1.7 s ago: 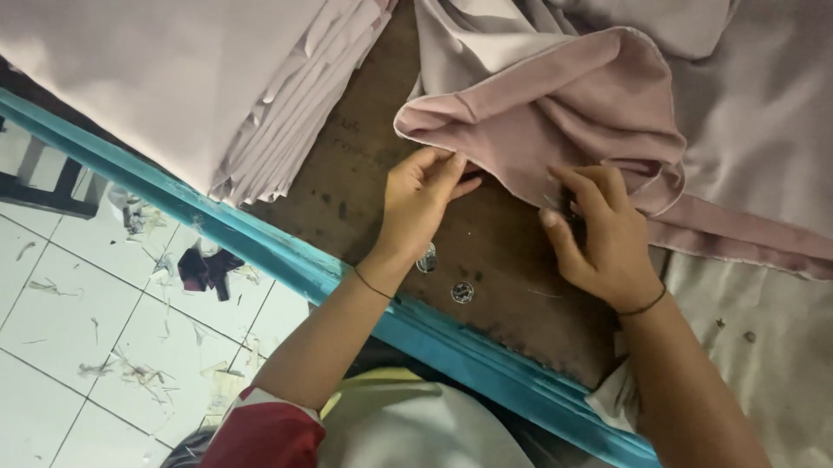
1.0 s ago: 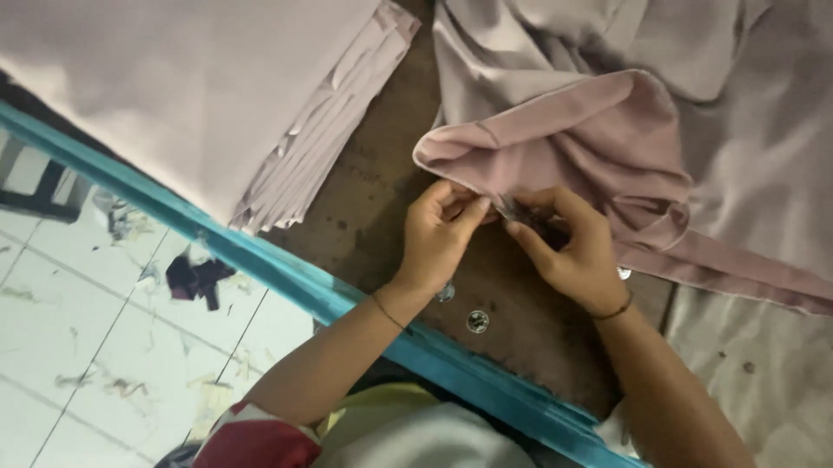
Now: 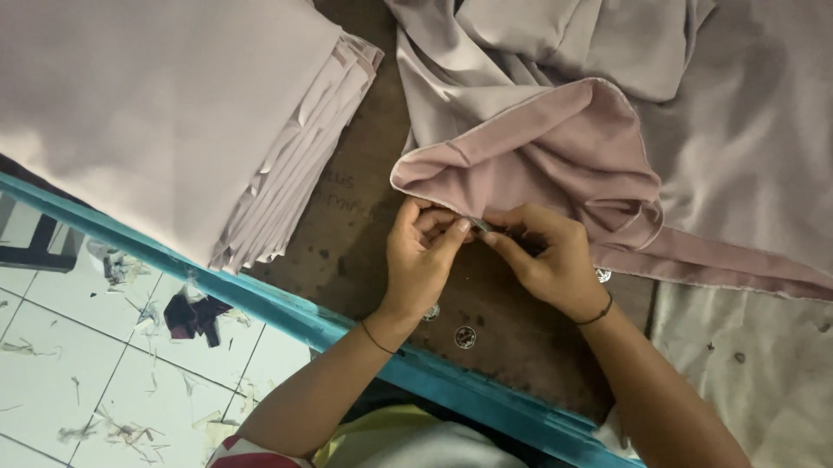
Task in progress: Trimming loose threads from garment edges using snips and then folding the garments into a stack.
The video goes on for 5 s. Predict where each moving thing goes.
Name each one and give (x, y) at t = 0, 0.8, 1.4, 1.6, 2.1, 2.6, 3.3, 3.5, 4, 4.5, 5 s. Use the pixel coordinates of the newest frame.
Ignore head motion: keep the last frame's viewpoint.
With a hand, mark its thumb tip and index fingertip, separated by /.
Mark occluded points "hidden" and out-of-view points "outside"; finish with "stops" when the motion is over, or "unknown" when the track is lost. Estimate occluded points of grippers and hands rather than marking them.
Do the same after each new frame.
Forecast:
pale pink satin garment: (605, 114) (605, 115) (602, 114) (590, 113) (582, 112) (585, 124) (627, 120) (618, 126) (628, 130) (634, 131) (638, 135)
blue thread snips: (510, 235) (510, 242) (512, 230) (463, 219) (448, 215) (598, 205) (616, 227) (612, 230) (649, 239) outside outside
left hand: (465, 222)/(447, 203) (383, 166)/(386, 167) (377, 160)/(385, 159) (381, 166)/(389, 164) (384, 168)/(394, 169) (375, 174)/(386, 174) (408, 183)/(421, 194) (432, 196)/(434, 206) (433, 211)/(440, 210) (471, 236)/(500, 273) (643, 225)/(683, 206)
right hand: (486, 235)/(488, 216) (489, 250)/(491, 218) (487, 224)/(502, 196) (436, 220)/(447, 193) (433, 214)/(436, 195) (580, 193)/(594, 181) (603, 227)/(604, 206) (599, 232)/(602, 208) (656, 215)/(647, 209) outside outside

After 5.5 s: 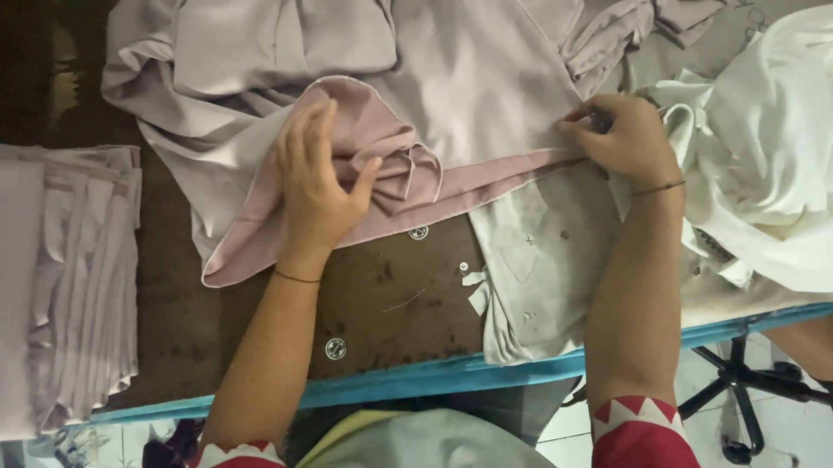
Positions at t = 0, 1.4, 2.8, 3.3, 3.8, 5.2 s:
pale pink satin garment: (345, 110) (334, 110) (354, 204) (426, 166) (422, 162) (444, 221)
blue thread snips: (601, 120) (603, 146) hidden (645, 267) (627, 267) (627, 267)
left hand: (375, 155)/(331, 105) (154, 316)/(121, 301) outside (221, 127)/(205, 97) (218, 160)/(212, 150) (263, 246)/(257, 219)
right hand: (568, 127)/(570, 125) (577, 161)/(607, 125) unknown

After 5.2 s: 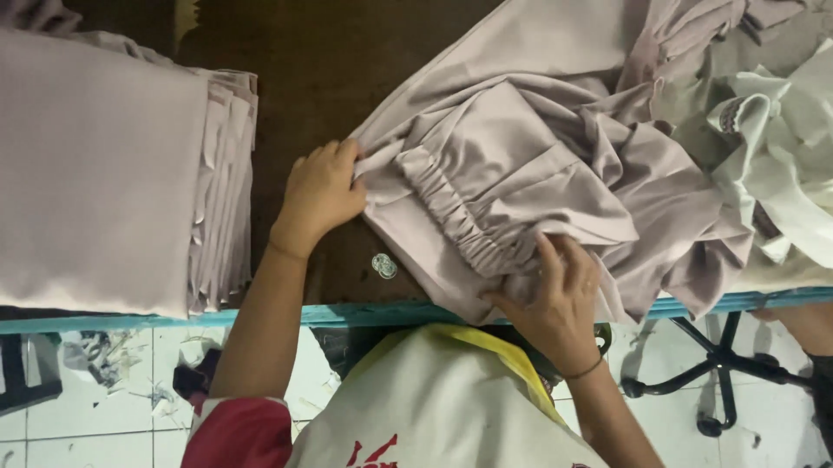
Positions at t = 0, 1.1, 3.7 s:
pale pink satin garment: (547, 175) (528, 187) outside
left hand: (362, 186)/(358, 161) (330, 252)/(323, 232) unknown
right hand: (484, 291)/(540, 232) (557, 308)/(587, 263) (798, 117)/(806, 102)

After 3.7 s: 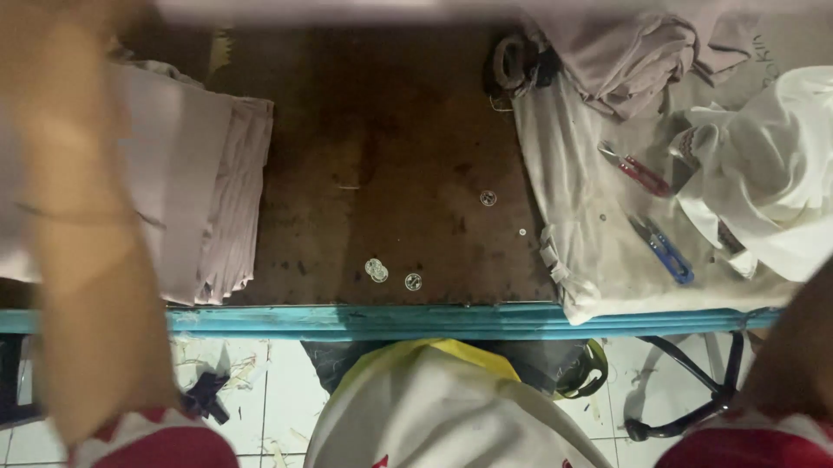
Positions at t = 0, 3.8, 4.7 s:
pale pink satin garment: (442, 8) (421, 171) (461, 183)
right hand: (757, 151)/(761, 138) (496, 329)/(510, 304) (691, 203)/(684, 200)

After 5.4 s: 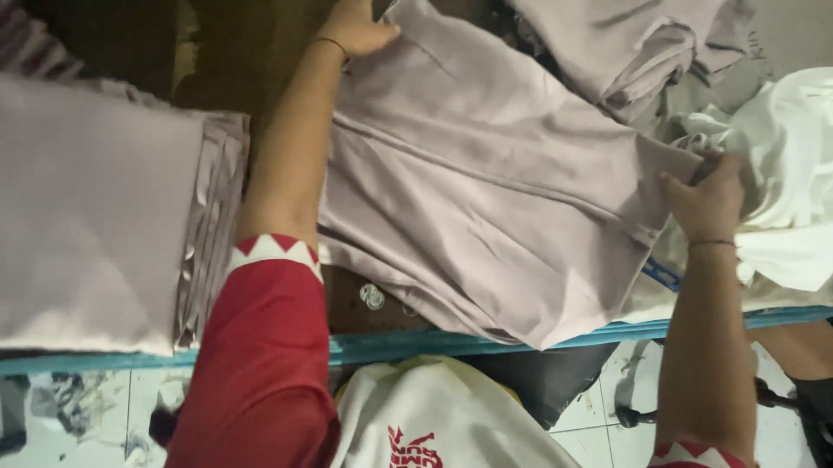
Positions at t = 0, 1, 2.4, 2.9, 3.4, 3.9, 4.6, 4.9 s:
pale pink satin garment: (488, 182) (455, 181) (452, 190) (468, 213) (460, 215) (462, 251) (443, 169) (445, 167)
left hand: (397, 28)/(382, 8) (307, 243)/(289, 206) (290, 272)/(286, 231) (292, 282)/(309, 276) (290, 327)/(299, 314) (221, 430)/(231, 431) (299, 102)/(258, 59) (275, 125)/(287, 118)
right hand: (666, 176)/(706, 155) (602, 201)/(624, 171) (571, 339)/(597, 333) (669, 328)/(708, 310) (636, 339)/(630, 317) (656, 364)/(636, 351) (623, 169)/(619, 175) (618, 168)/(623, 181)

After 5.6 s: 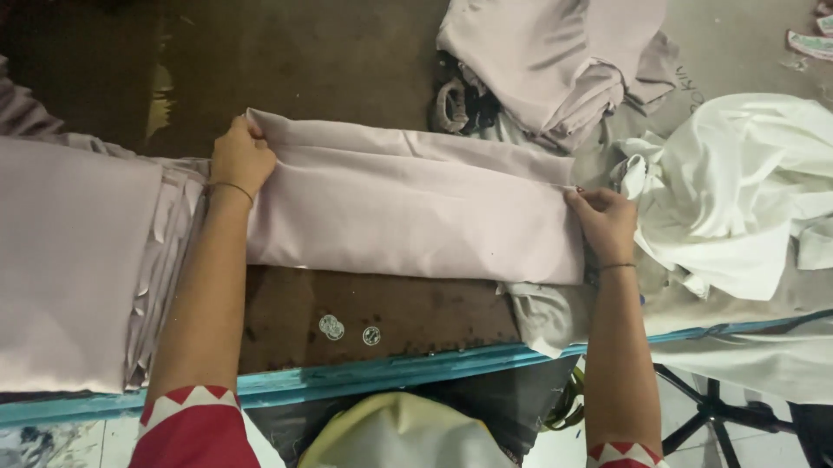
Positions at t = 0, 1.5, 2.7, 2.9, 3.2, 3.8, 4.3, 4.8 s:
pale pink satin garment: (416, 202) (402, 196) (402, 196) (400, 197) (415, 193) (369, 197) (360, 199) (344, 281)
left hand: (259, 142)/(256, 136) (332, 227)/(328, 180) (306, 249)/(295, 209) (287, 280)/(298, 223) (260, 210)/(279, 181) (284, 149)/(305, 124) (366, 345)/(385, 334) (357, 429)/(364, 411)
right hand: (573, 192)/(581, 193) (443, 221)/(456, 171) (547, 176)/(567, 146) (551, 172)/(557, 141) (561, 177)/(566, 173) (510, 310)/(495, 275) (504, 301)/(477, 280) (508, 364)/(483, 358)

